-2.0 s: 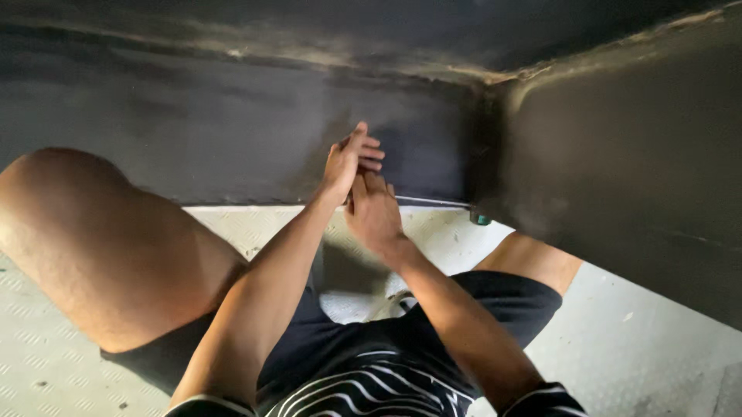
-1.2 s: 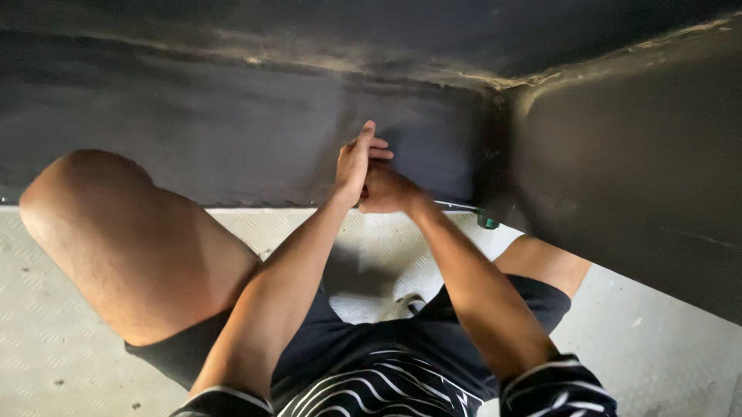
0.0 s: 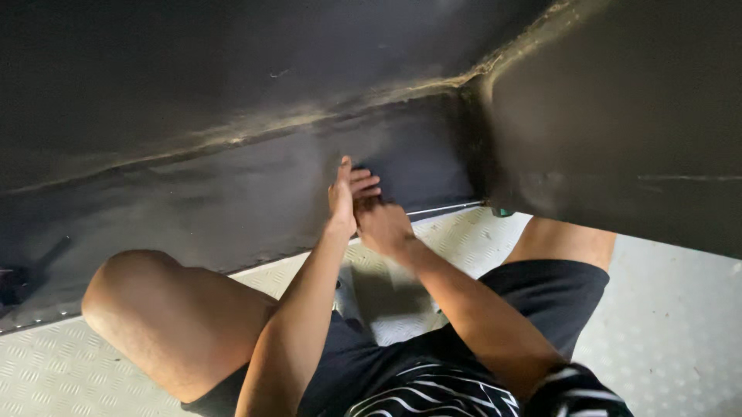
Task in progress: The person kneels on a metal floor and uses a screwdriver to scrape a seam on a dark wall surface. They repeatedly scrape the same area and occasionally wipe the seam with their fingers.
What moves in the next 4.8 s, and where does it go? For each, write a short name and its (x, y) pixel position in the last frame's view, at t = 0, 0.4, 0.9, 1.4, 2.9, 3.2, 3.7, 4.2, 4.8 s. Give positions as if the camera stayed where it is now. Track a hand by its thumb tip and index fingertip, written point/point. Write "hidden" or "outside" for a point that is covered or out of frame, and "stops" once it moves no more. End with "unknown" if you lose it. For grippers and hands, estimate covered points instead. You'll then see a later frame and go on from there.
left hand: (343, 160)/(368, 173) (345, 160)/(369, 175) (341, 170)/(364, 183) (343, 177)/(363, 190) (400, 223)/(382, 232) (390, 223)/(380, 225) (396, 222)/(385, 223) (386, 214)/(387, 231) (397, 221)/(389, 237)
right hand: (365, 228)/(369, 220) (369, 223)/(367, 207) (363, 229)/(365, 217) (359, 232)/(361, 219) (407, 222)/(405, 217) (409, 220)/(403, 214) (409, 220)/(405, 216) (412, 221)/(409, 217) (415, 219)/(413, 217)

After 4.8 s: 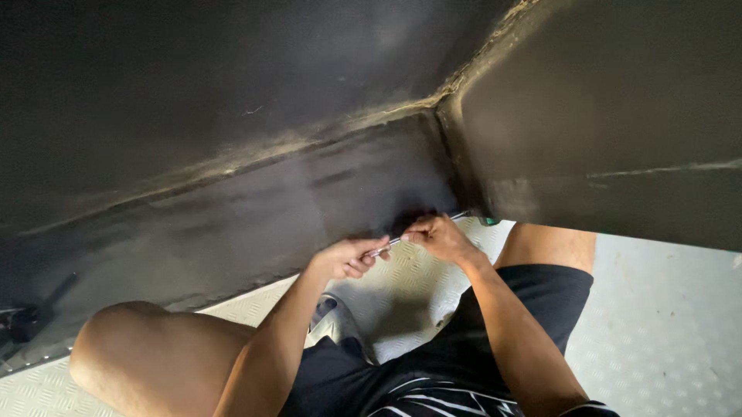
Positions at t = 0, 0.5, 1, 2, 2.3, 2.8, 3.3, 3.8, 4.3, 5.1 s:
left hand: (386, 241)/(381, 257) (384, 245)/(381, 246) (387, 242)/(384, 235) (370, 223)/(375, 246) (346, 206)/(356, 219) (338, 201)/(359, 211) (333, 200)/(362, 211) (329, 199)/(356, 210) (348, 201)/(361, 214) (355, 207)/(360, 218)
right hand: (404, 238)/(402, 235) (402, 234)/(406, 233) (403, 229)/(407, 228) (381, 262)/(378, 240) (359, 254)/(358, 242) (355, 267)/(348, 257) (361, 265)/(356, 258) (357, 262)/(349, 254) (357, 268)/(352, 258) (355, 264)/(356, 239)

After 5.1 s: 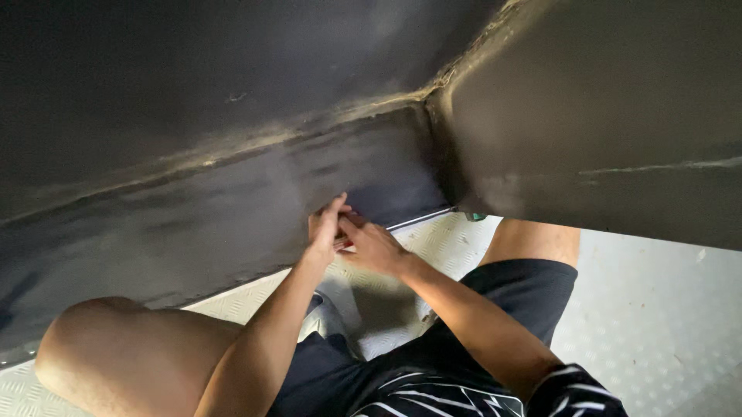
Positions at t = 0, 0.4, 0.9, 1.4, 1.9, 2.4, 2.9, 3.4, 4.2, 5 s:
left hand: (343, 198)/(348, 210) (341, 195)/(348, 208) (339, 188)/(348, 197) (336, 187)/(344, 200) (335, 190)/(343, 202) (338, 196)/(348, 209) (328, 192)/(342, 203) (337, 198)/(344, 211) stops
right hand: (345, 255)/(344, 230) (344, 257)/(339, 243) (348, 246)/(347, 234) (340, 245)/(336, 223) (344, 248)/(340, 239) (338, 256)/(340, 246) (344, 242)/(340, 234) (340, 254)/(338, 245) (337, 247)/(342, 239) (337, 248)/(335, 232)

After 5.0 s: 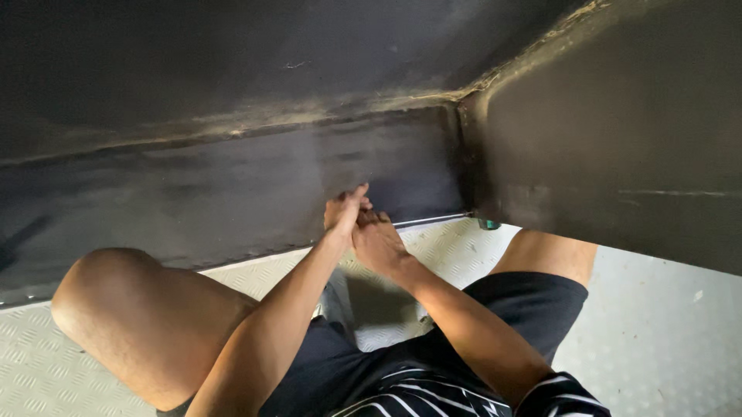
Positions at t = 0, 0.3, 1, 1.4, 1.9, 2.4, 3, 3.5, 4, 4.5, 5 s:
long screwdriver with red handle: (413, 222) (417, 223) (413, 222) (420, 220) (418, 227) (425, 225) (419, 225) (415, 222) (415, 219) (415, 227) (381, 205)
left hand: (365, 185)/(366, 196) (370, 195)/(369, 207) (358, 183)/(362, 196) (359, 184)/(363, 196) (368, 199)/(368, 213) (362, 214)/(354, 219) (371, 240)/(363, 234) (372, 246)/(363, 233) (374, 239)/(364, 228) (365, 227)/(353, 255) (351, 212)/(338, 208)
right hand: (354, 238)/(355, 222) (350, 258)/(344, 240) (348, 245)/(352, 233) (349, 250)/(343, 232) (354, 242)/(358, 226) (360, 247)/(358, 235) (387, 246)/(381, 219) (376, 236)/(377, 225) (377, 225)/(377, 220) (378, 232)/(382, 218) (430, 202)/(434, 196)

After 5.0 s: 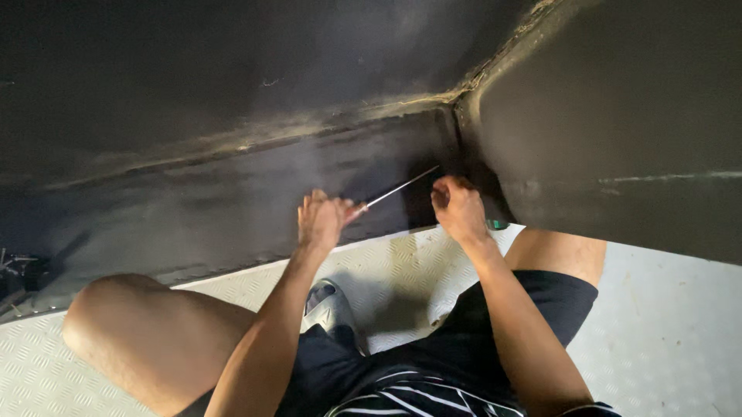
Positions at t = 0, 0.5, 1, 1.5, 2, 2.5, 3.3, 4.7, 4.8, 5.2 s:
long screwdriver with red handle: (378, 199) (384, 172) stops
left hand: (354, 207)/(343, 205) (462, 213)/(451, 208) (475, 221)/(465, 217) (475, 211)/(471, 207) (475, 208)/(475, 206) (483, 213)/(485, 211) (492, 220)/(491, 219) (475, 208)/(476, 207) (476, 207)/(479, 206) (489, 205)/(486, 203)
right hand: (432, 193)/(436, 186) (405, 223)/(416, 208) (404, 227)/(421, 223) (401, 230)/(418, 224) (403, 226)/(420, 220) (415, 235)/(414, 222) (402, 225)/(417, 216) (410, 221)/(420, 217) stops

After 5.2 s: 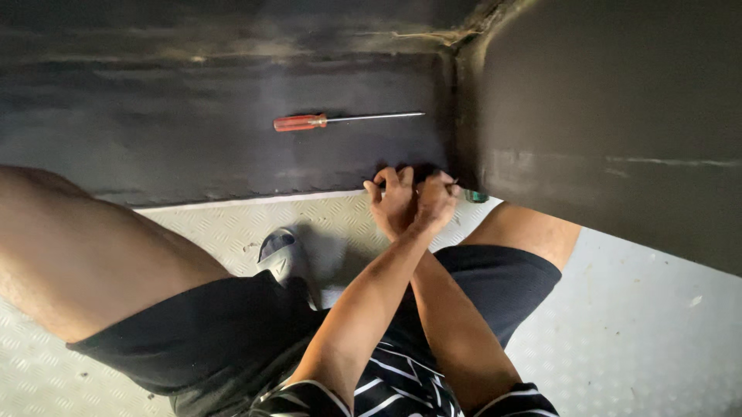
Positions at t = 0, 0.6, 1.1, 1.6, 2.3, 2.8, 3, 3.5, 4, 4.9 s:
left hand: (451, 184)/(450, 183) (464, 180)/(471, 191) (471, 188)/(474, 192) (465, 220)/(456, 216) (476, 193)/(479, 177) (485, 215)/(485, 186) (487, 217)/(475, 193) (484, 190)/(490, 195) (486, 188)/(488, 194) (488, 186)/(494, 172)
right hand: (368, 185)/(379, 181) (372, 186)/(384, 184) (371, 187)/(383, 184) (376, 185)/(386, 181) (377, 184)/(388, 180) (384, 184)/(396, 179) stops

